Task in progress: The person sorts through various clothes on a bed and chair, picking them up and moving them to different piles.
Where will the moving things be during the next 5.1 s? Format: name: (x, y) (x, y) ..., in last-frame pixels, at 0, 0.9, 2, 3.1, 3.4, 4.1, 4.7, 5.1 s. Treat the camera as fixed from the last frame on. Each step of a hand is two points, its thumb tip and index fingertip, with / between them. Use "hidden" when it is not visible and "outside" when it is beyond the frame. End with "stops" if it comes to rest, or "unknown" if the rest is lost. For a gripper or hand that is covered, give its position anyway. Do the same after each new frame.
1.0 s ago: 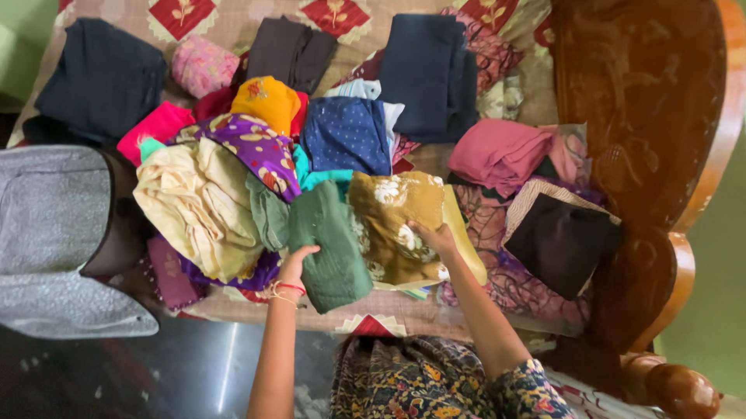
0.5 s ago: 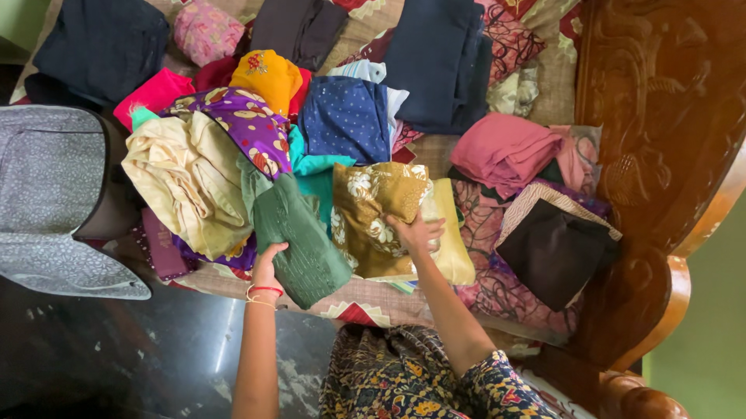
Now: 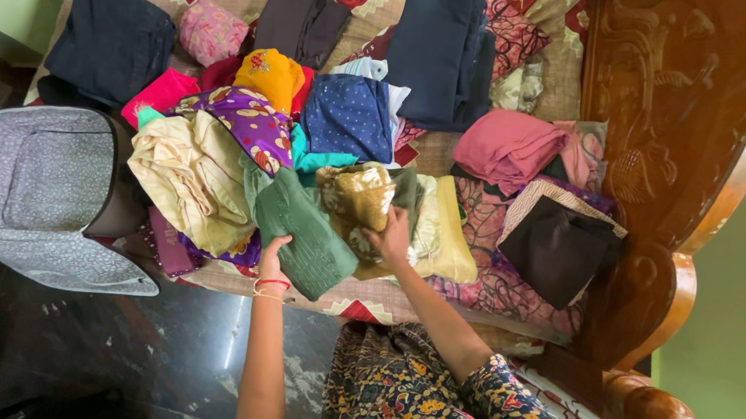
folded green cloth: (303, 236) (297, 245) (417, 266) (451, 222) (436, 180) (471, 252) (461, 300) (439, 315)
mustard cloth with white flowers: (359, 209) (403, 203) (485, 214) (521, 144) (522, 156) stops
pale yellow-green patterned cloth: (424, 221) (424, 221) (424, 221) (424, 221) (424, 221) (398, 202) (399, 195) (388, 190)
left hand: (287, 238)/(290, 227) (285, 243)/(274, 241) (445, 254)/(457, 220) (442, 203)/(445, 177) (413, 178)/(418, 145) (386, 238)/(370, 213) (409, 234)/(394, 185) (410, 209)/(381, 184)
right hand: (364, 231)/(384, 202) (425, 203)/(422, 204) (500, 199)/(479, 197) (496, 147)/(522, 113) (504, 153)/(483, 161) (486, 246)/(505, 226) (477, 295)/(498, 281) (450, 302)/(499, 281)

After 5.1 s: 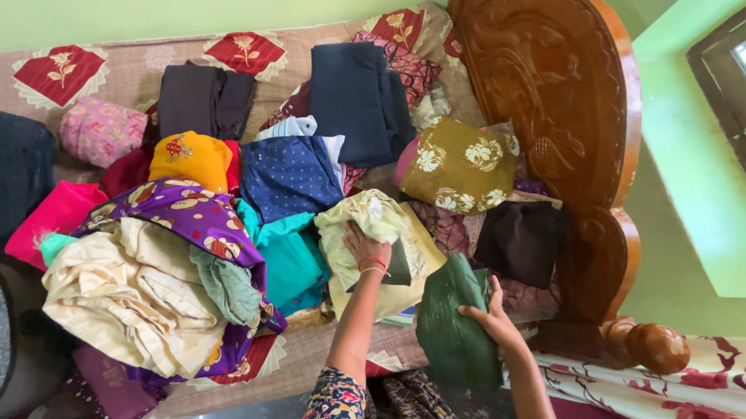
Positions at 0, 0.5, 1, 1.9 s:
folded green cloth: (456, 322) (405, 238) (367, 246) hidden
pale yellow-green patterned cloth: (361, 227) (292, 241) (311, 236) (366, 236)
left hand: (389, 237)/(354, 223) (267, 268)/(280, 248) (324, 262)/(320, 246) (403, 286)/(397, 250)
right hand: (462, 306)/(493, 272) (417, 233)/(439, 193) (368, 240)/(385, 233) (355, 242)/(353, 220)

